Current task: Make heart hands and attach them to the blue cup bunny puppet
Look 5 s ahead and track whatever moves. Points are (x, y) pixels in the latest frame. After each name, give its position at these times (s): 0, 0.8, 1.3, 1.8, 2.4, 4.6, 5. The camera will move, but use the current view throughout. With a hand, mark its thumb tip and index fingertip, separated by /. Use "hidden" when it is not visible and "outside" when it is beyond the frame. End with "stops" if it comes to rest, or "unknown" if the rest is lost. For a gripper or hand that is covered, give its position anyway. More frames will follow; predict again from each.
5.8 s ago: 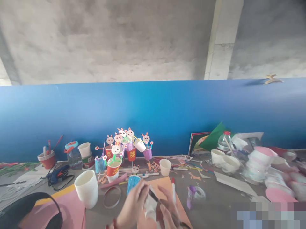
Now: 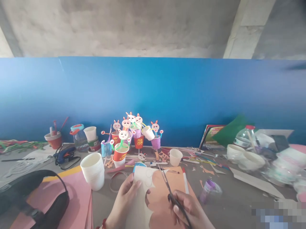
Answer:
black-handled scissors: (172, 197) (165, 199) (165, 199) (165, 198) (164, 198) (173, 203) (174, 203)
white paper sheet: (141, 197) (149, 205) (150, 203) (149, 204) (149, 203) hidden (138, 208)
left hand: (143, 178)/(145, 176) (147, 190)/(147, 181) (151, 190)/(150, 181) (147, 188)/(148, 182) (148, 188)/(149, 179) unknown
right hand: (170, 204)/(173, 210) (165, 199)/(165, 217) (164, 200)/(165, 217) unknown

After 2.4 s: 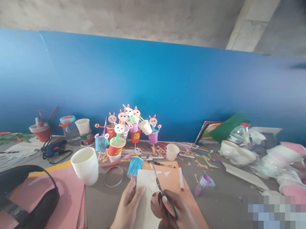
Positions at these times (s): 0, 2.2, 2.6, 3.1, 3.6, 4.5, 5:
black-handled scissors: (161, 193) (170, 198) (171, 198) (168, 205) (165, 211) (157, 197) (158, 200)
white paper sheet: (146, 198) hidden (135, 204) (135, 195) (186, 189) (136, 186) (112, 184)
right hand: (163, 194)/(164, 211) (170, 202)/(177, 211) (171, 203)/(180, 212) unknown

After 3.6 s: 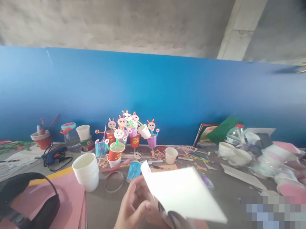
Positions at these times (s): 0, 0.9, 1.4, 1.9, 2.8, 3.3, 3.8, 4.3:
black-handled scissors: (165, 215) (156, 201) (157, 204) (159, 204) (160, 205) (160, 205) (161, 205) (163, 207)
white paper sheet: (184, 191) (135, 190) (112, 188) (130, 180) (125, 179) (120, 178) (121, 176) (125, 174)
left hand: (148, 201)/(147, 179) (140, 182)/(146, 194) (140, 182)/(152, 205) (143, 183)/(153, 205) (143, 183)/(148, 211) (142, 182)/(149, 210) (141, 182)/(146, 212) (141, 183)/(141, 214)
right hand: (157, 209)/(155, 217) (149, 214)/(154, 219) (159, 214)/(154, 220) (159, 212)/(155, 223) (162, 213)/(162, 223) (164, 214)/(166, 224) (162, 211)/(169, 222) (163, 215)/(172, 223)

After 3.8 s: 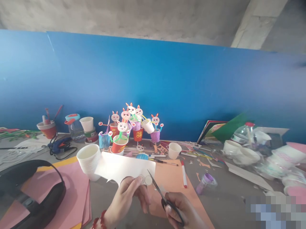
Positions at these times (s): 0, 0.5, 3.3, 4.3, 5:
black-handled scissors: (164, 198) (166, 200) (167, 208) (167, 210) (168, 211)
white paper sheet: (125, 168) (129, 166) (151, 166) (156, 172) (160, 172)
left hand: (145, 175)/(149, 204) (144, 176)/(144, 205) (155, 190)/(154, 200) (155, 193)/(153, 201) (155, 190)/(152, 200)
right hand: (165, 204)/(171, 214) (166, 207)/(173, 215) (170, 219)/(172, 228) (172, 223)/outside (173, 224)/outside

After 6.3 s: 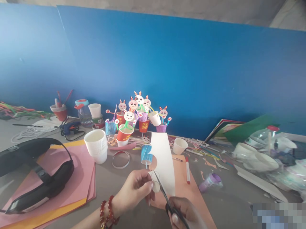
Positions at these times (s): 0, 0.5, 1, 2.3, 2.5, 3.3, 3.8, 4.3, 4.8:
white paper sheet: (164, 163) (165, 163) (169, 164) (171, 163) (172, 166) (183, 171) (189, 175) (189, 176) (194, 180)
left hand: (158, 185)/(153, 191) (158, 183)/(153, 190) (158, 183)/(152, 189) (158, 178)/(151, 188) (159, 180)/(152, 189) (159, 182)/(151, 190) (158, 180)/(152, 189) stops
right hand: (173, 215)/(174, 220) (174, 215)/(174, 221) (175, 216)/(175, 220) (173, 213)/(174, 218) (172, 215)/(173, 217) (174, 216)/(174, 220) (173, 214)/(176, 222) (172, 217)/(172, 223) (170, 213)/(167, 216)

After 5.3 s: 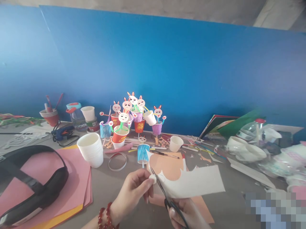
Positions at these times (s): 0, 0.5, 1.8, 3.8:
white paper sheet: (191, 183) (194, 189) (192, 187) (198, 201)
right hand: (167, 208)/(166, 213) (169, 207)/(166, 216) (169, 211)/(169, 215) (166, 205)/(174, 214)

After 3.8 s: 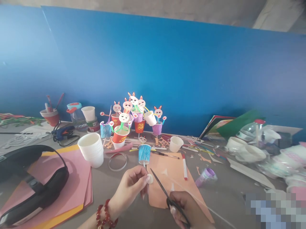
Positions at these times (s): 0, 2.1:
white paper sheet: (197, 201) (183, 182)
left hand: (152, 174)/(147, 183) (177, 159)/(180, 163)

